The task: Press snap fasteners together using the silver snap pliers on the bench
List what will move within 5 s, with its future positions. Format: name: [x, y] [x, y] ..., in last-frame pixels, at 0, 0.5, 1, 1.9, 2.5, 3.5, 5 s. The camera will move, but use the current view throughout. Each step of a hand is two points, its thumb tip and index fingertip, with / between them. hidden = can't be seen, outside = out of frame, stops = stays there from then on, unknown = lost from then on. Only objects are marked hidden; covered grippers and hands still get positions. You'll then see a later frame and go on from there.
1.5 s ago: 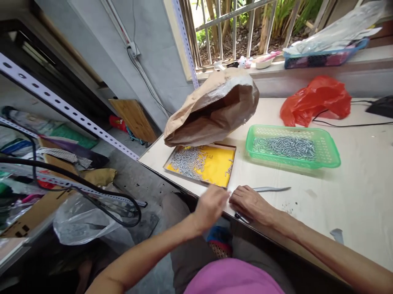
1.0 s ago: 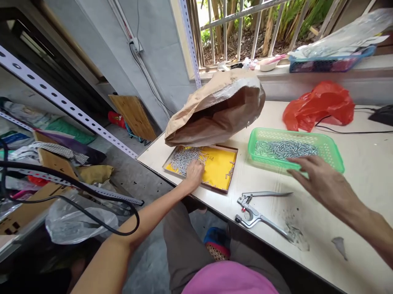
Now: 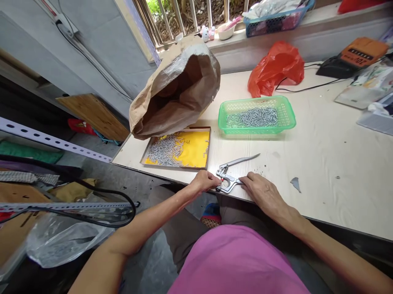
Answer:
silver snap pliers: [232, 176] [234, 175] [234, 176] [245, 172] [230, 174] [232, 174] [236, 174]
left hand: [224, 182]/[218, 187] [225, 185]/[215, 188] [223, 184]/[215, 190] [246, 178]/[241, 172] [258, 200]/[259, 187] [228, 201]/[231, 198] [215, 170]/[217, 171]
right hand: [245, 184]/[242, 185] [244, 186]/[243, 157] [245, 182]/[241, 163] [251, 176]/[252, 175] [251, 158]/[252, 159] [217, 178]/[218, 180] [250, 185]/[246, 178]

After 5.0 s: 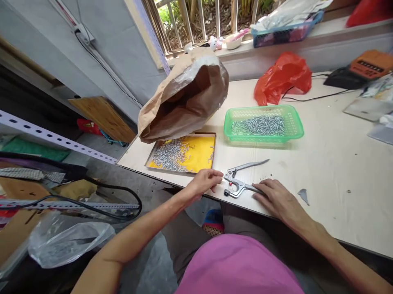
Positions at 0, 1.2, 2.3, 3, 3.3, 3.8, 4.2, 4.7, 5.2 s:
silver snap pliers: [242, 181] [245, 181] [252, 179] [257, 181] [240, 183] [239, 185] [233, 188] [238, 182] [241, 183]
left hand: [221, 177]/[223, 178] [232, 187]/[225, 191] [253, 189]/[255, 172] [255, 186]/[252, 182] [262, 204]/[269, 196] [265, 237]/[265, 228] [189, 161]/[189, 161] [203, 164]/[204, 165] [229, 187]/[227, 191]
right hand: [257, 194]/[253, 186] [255, 192]/[254, 176] [257, 191]/[256, 172] [260, 184]/[264, 184] [265, 171]/[265, 170] [224, 192]/[227, 194] [224, 161]/[223, 163] [244, 188]/[242, 185] [255, 192]/[252, 194]

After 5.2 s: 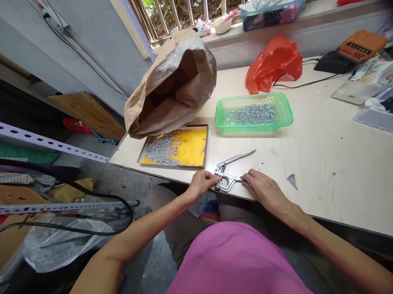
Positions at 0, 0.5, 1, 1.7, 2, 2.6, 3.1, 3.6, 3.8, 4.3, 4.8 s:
silver snap pliers: [232, 174] [233, 174] [232, 173] [247, 172] [248, 173] [228, 176] [228, 176] [225, 174] [226, 175] [226, 175] [226, 169]
left hand: [221, 179]/[219, 182] [224, 183]/[217, 189] [224, 181]/[213, 188] [245, 184]/[247, 162] [248, 183]/[246, 172] [246, 191]/[252, 185] [242, 199]/[247, 196] [247, 188]/[253, 187] [226, 169]/[229, 170] [178, 144]/[179, 146] [176, 144]/[178, 145]
right hand: [245, 181]/[243, 183] [243, 182]/[242, 178] [241, 183]/[240, 159] [252, 187]/[250, 169] [252, 182]/[252, 174] [254, 169]/[253, 166] [215, 182]/[217, 185] [223, 139]/[221, 137] [243, 114]/[243, 107] [244, 175]/[239, 171] [236, 178]/[233, 176]

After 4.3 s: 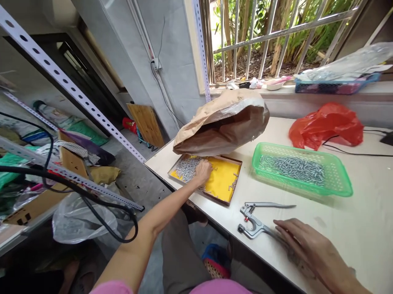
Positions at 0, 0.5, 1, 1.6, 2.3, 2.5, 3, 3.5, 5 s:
silver snap pliers: [261, 223] [262, 217] [264, 219] [265, 219] [266, 217] [266, 218] [266, 219] [265, 221] [283, 234]
left hand: [211, 168]/[210, 169] [210, 167]/[211, 169] [236, 206]/[237, 208] [237, 218]/[239, 220] [241, 215]/[240, 217] [251, 218]/[246, 221] [250, 222]/[243, 225] [251, 229]/[244, 230] [280, 242]/[281, 232]
right hand: [284, 233]/[276, 224] [271, 232]/[267, 227] [273, 232]/[267, 223] [276, 232]/[267, 222] [277, 232]/[266, 222] [277, 232]/[267, 222] [277, 233]/[267, 224] [271, 234]/[270, 218] [288, 243]/[294, 244]

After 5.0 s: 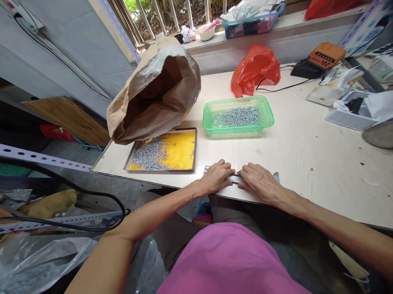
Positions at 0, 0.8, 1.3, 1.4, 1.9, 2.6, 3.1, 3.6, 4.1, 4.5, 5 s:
silver snap pliers: [234, 176] [220, 178] [220, 177] [220, 179] [216, 183] [219, 180] [219, 177] [221, 177] [220, 176] [220, 177] [226, 176]
left hand: [233, 183]/[234, 176] [240, 197]/[245, 188] [243, 202]/[244, 198] [244, 205]/[242, 201] [168, 161]/[170, 163] [165, 157]/[166, 161] [203, 177]/[204, 180] [210, 183]/[206, 189] [211, 185]/[206, 191] [212, 184]/[203, 191] [224, 186]/[224, 172]
right hand: [238, 181]/[242, 180] [242, 169]/[238, 165] [209, 184]/[210, 184] [204, 187]/[207, 188] [223, 125]/[221, 122] [231, 187]/[228, 184] [230, 184]/[229, 183] [230, 183]/[229, 183] [232, 188]/[228, 160] [231, 184]/[231, 164] [233, 183]/[232, 171]

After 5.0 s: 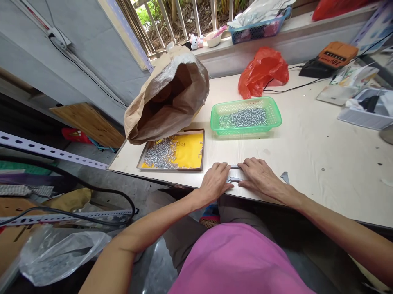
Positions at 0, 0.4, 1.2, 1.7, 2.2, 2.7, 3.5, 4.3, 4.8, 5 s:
silver snap pliers: [234, 174] [242, 172] [225, 176] [226, 178] [219, 180] [221, 179] [226, 173] stops
left hand: [231, 184]/[232, 170] [242, 184]/[241, 167] [242, 189]/[248, 184] [253, 214]/[250, 206] [172, 148]/[172, 150] [172, 147]/[174, 148] [216, 179]/[216, 183] [219, 183]/[213, 188] stops
right hand: [241, 181]/[240, 170] [247, 182]/[247, 172] [245, 165]/[246, 163] [213, 184]/[215, 186] [204, 171]/[202, 173] [231, 152]/[227, 147] [234, 178]/[236, 180] [236, 178]/[237, 179] [239, 181]/[234, 155] [239, 181]/[236, 159]

